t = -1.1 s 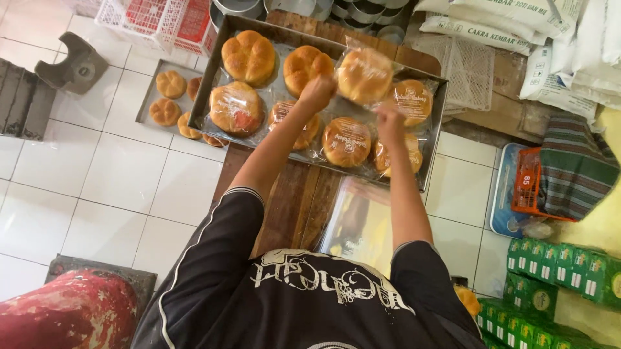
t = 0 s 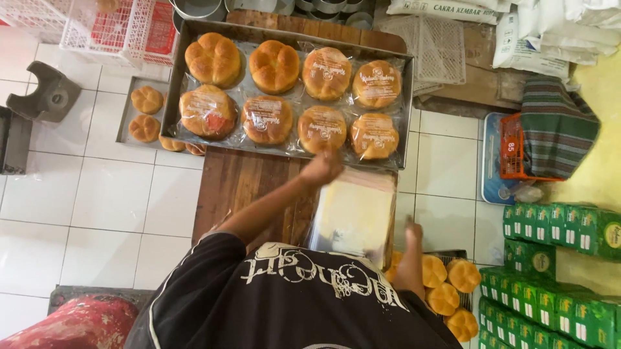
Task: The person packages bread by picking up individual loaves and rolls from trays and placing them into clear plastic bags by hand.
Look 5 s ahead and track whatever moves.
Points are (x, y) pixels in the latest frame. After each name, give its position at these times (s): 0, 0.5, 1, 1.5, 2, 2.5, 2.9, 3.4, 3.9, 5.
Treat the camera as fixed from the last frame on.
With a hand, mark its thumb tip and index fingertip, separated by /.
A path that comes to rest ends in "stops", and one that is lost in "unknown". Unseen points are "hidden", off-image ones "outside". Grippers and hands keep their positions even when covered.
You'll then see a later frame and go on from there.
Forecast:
round golden bread loaf: (274, 66) (274, 66) (274, 66) (274, 66) (274, 66) (274, 66) (274, 66) (274, 66) (288, 63) (268, 117)
clear printed plastic bag: (354, 215) (354, 215) (354, 215) (358, 208) (351, 214) (294, 213) (240, 222) (207, 167) (158, 124) (162, 108)
left hand: (337, 167)/(338, 161) (333, 192)/(338, 167) (342, 187)/(346, 179) (346, 183)/(335, 173) (342, 168)/(337, 163) (266, 158)/(271, 161) (240, 177)/(248, 163) (203, 175)/(209, 162) (158, 169)/(169, 148) (179, 159)/(178, 131)
right hand: (405, 224)/(414, 219) (403, 206)/(416, 203) (368, 195)/(377, 183) (374, 189)/(373, 189) (388, 165)/(402, 150) (350, 164)/(353, 160) (276, 191)/(270, 175) (272, 126)/(273, 122) (303, 51)/(309, 69) (305, 102)/(290, 98)

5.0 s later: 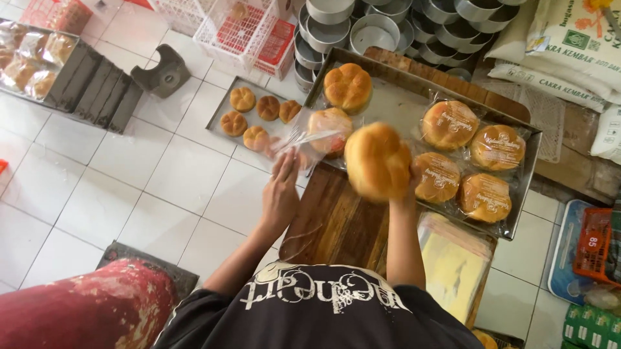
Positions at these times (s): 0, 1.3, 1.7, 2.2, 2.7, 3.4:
round golden bread loaf: (378, 162) (414, 239) (411, 231) (441, 226) (454, 226) (398, 248)
clear printed plastic bag: (309, 143) (393, 172) (385, 187) (364, 228) (374, 277) (362, 219)
left hand: (288, 183)/(298, 158) (357, 279)/(386, 269) (370, 267)/(403, 261) (352, 223)/(381, 202) (364, 251)/(404, 251) (373, 220)/(380, 205)
right hand: (415, 153)/(401, 145) (460, 284)/(447, 247) (452, 256)/(439, 231) (477, 253)/(469, 220) (465, 233)/(466, 186) (419, 247)/(414, 212)

